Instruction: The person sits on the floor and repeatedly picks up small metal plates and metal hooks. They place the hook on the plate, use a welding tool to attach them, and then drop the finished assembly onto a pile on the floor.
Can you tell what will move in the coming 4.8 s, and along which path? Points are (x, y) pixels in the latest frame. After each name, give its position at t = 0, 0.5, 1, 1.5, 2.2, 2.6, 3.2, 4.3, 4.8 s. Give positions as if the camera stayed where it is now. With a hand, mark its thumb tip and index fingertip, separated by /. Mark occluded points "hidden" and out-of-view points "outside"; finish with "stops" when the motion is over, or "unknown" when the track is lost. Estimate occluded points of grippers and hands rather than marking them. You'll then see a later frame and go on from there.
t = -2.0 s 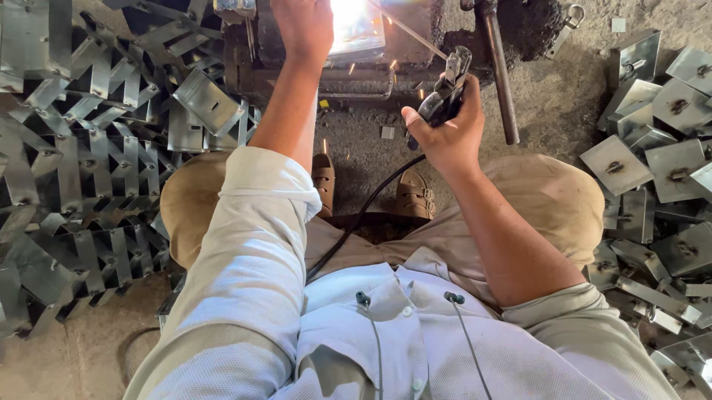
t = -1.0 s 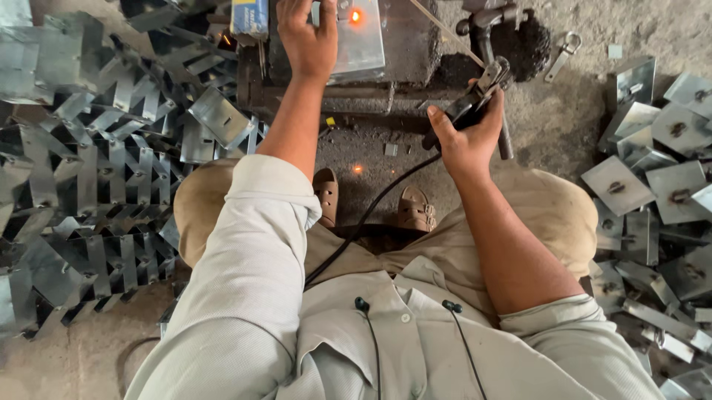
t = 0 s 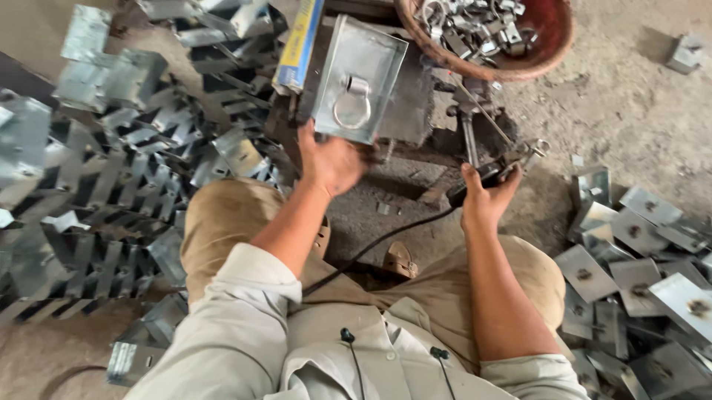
welding electrode holder: (493, 173) (488, 178) (455, 159) (452, 158) (452, 159) (452, 157) (450, 152) (319, 152) (321, 144)
metal plate with ring hook fitted: (358, 80) (373, 97) (373, 108) (380, 103) (379, 102) (380, 101) (380, 96) (310, 88) (310, 88)
left hand: (310, 118)/(357, 111) (343, 130)/(331, 89) (329, 138)/(334, 80) (333, 131)/(340, 73) (333, 132)/(341, 72) (332, 134)/(339, 76) (332, 129)/(339, 70) (404, 260)/(425, 232) (401, 259)/(429, 231)
right hand: (467, 166)/(506, 157) (477, 166)/(498, 161) (433, 166)/(464, 149) (429, 163)/(455, 146) (431, 163)/(452, 149) (430, 162)/(449, 150) (429, 157)/(449, 144) (325, 170)/(317, 138) (331, 163)/(325, 131)

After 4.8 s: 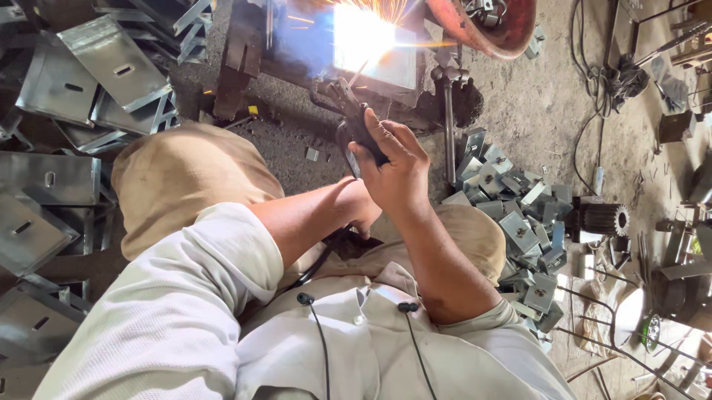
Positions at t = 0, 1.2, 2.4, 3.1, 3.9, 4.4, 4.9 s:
welding electrode holder: (352, 122) (349, 120) (541, 154) (456, 251) hidden hidden hidden
metal plate with ring hook fitted: (375, 47) (375, 47) (375, 47) (425, 36) hidden hidden hidden
left hand: (360, 238)/(385, 211) (365, 236)/(387, 211) (363, 131)/(357, 102) (363, 79)/(407, 14) (489, 193)/(515, 172) (244, 112)/(236, 91) (153, 217)/(152, 214)
right hand: (354, 146)/(368, 110) (352, 148)/(361, 112) (578, 159)/(541, 141) (462, 250)/(446, 246) (486, 256)/(480, 268) (526, 195)/(518, 207) (409, 160)/(410, 165)

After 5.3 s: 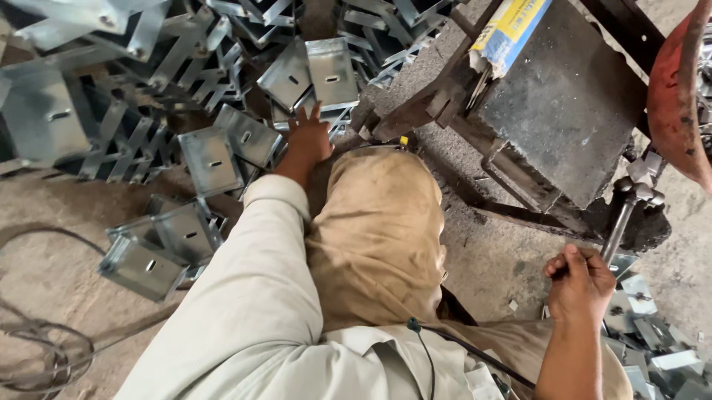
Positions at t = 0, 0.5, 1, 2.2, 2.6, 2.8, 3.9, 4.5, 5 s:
slotted metal plate: (332, 73) (342, 71) (501, 87) (551, 152) (540, 162) stops
metal ring hook: hidden hidden hidden hidden hidden hidden hidden outside (699, 156)
left hand: (329, 148)/(327, 129) (333, 86)/(338, 74) outside (597, 195)/(611, 174) outside outside outside outside outside
right hand: (571, 248)/(570, 252) (564, 253)/(563, 255) (562, 239)/(556, 241) (560, 243)/(555, 242) (568, 241)/(564, 239) (575, 243)/(572, 240) (566, 250)/(560, 243) (575, 246)/(570, 240) (581, 243)/(578, 238)

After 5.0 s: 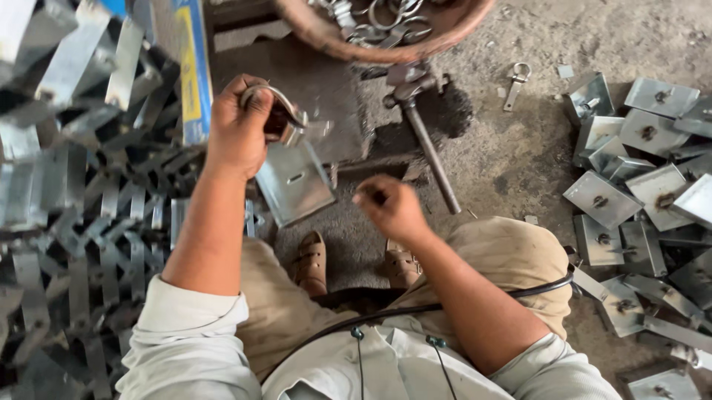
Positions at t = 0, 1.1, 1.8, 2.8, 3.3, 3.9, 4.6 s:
slotted metal plate: (294, 179) (294, 179) (294, 179) (294, 179) (294, 179) (290, 185) (287, 122)
metal ring hook: (280, 114) (275, 159) (275, 160) (282, 159) (282, 162) (278, 173) (281, 115)
ball-peen hammer: (426, 142) (354, 148) hidden (484, 308) (289, 226) (314, 182) (391, 131)
left hand: (266, 91)/(267, 96) (266, 134)/(263, 136) (265, 136)/(266, 138) (272, 138)/(274, 140) (267, 145)/(266, 135) (268, 161)/(258, 145) (287, 133)/(275, 112)
right hand: (360, 196)/(364, 191) (371, 191)/(381, 173) (369, 215)/(377, 188) (363, 223)/(371, 206) (350, 250)/(356, 227) (376, 204)/(384, 184) (429, 164)/(442, 138)

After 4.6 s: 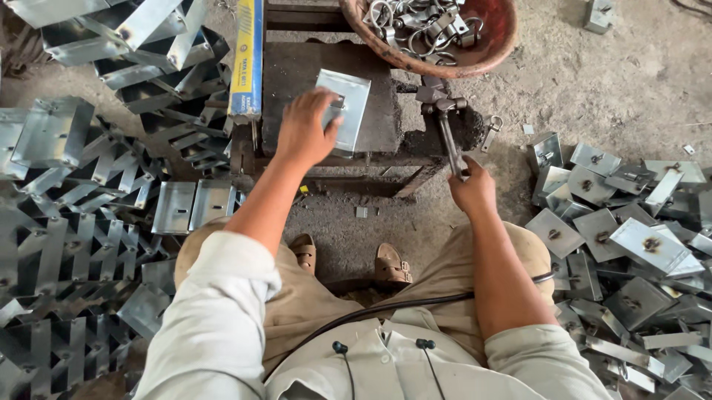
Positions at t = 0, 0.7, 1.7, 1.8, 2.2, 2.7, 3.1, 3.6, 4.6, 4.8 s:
welding electrode holder: hidden hidden (424, 160) (418, 165) (404, 167) (398, 166) (395, 167) (396, 167) (455, 160) (460, 168)
metal ring hook: (337, 103) (328, 102) (328, 103) (328, 105) (330, 104) hidden hidden hidden (326, 107) (317, 102)
ball-peen hammer: (448, 136) (461, 146) stops
left hand: (339, 121)/(333, 100) (327, 98)/(326, 90) (314, 97)/(315, 92) (314, 99)/(314, 94) (319, 100)/(316, 96) (317, 97)/(311, 96) (312, 100)/(306, 90) (313, 96)/(287, 79) (367, 150)/(303, 127) (335, 139)/(281, 138)
right hand: (453, 175)/(465, 155) (530, 254)/(513, 253) (397, 170)/(426, 153) (392, 175)/(419, 157) (381, 176)/(408, 152) (376, 178)/(401, 159) (372, 179)/(398, 155) (373, 181)/(398, 158) (457, 148)/(457, 150) (465, 151)/(467, 152)

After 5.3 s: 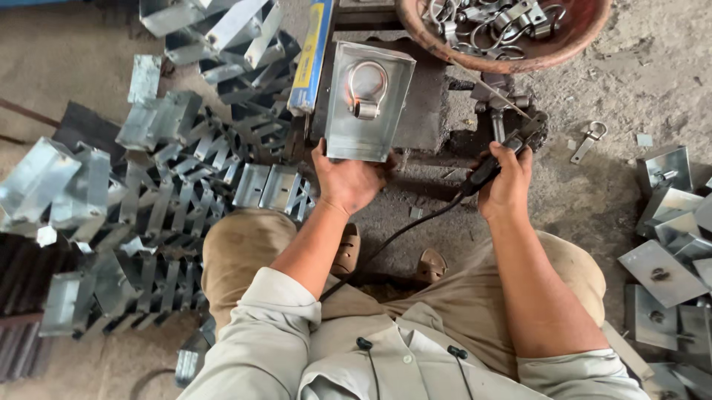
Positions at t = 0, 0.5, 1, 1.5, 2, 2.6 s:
welding electrode holder: (504, 153) (495, 138) (469, 150) stops
slotted metal plate: (368, 102) (392, 120) (394, 115) stops
metal ring hook: (366, 93) (391, 117) hidden hidden hidden hidden
left hand: (322, 141)/(374, 132) (355, 159)/(349, 97) (355, 155)/(352, 94) stops
right hand: (495, 147)/(507, 145) (469, 157)/(495, 134) (451, 159)/(471, 134) (457, 155)/(470, 137) (457, 157)/(470, 142) (454, 157)/(468, 136)

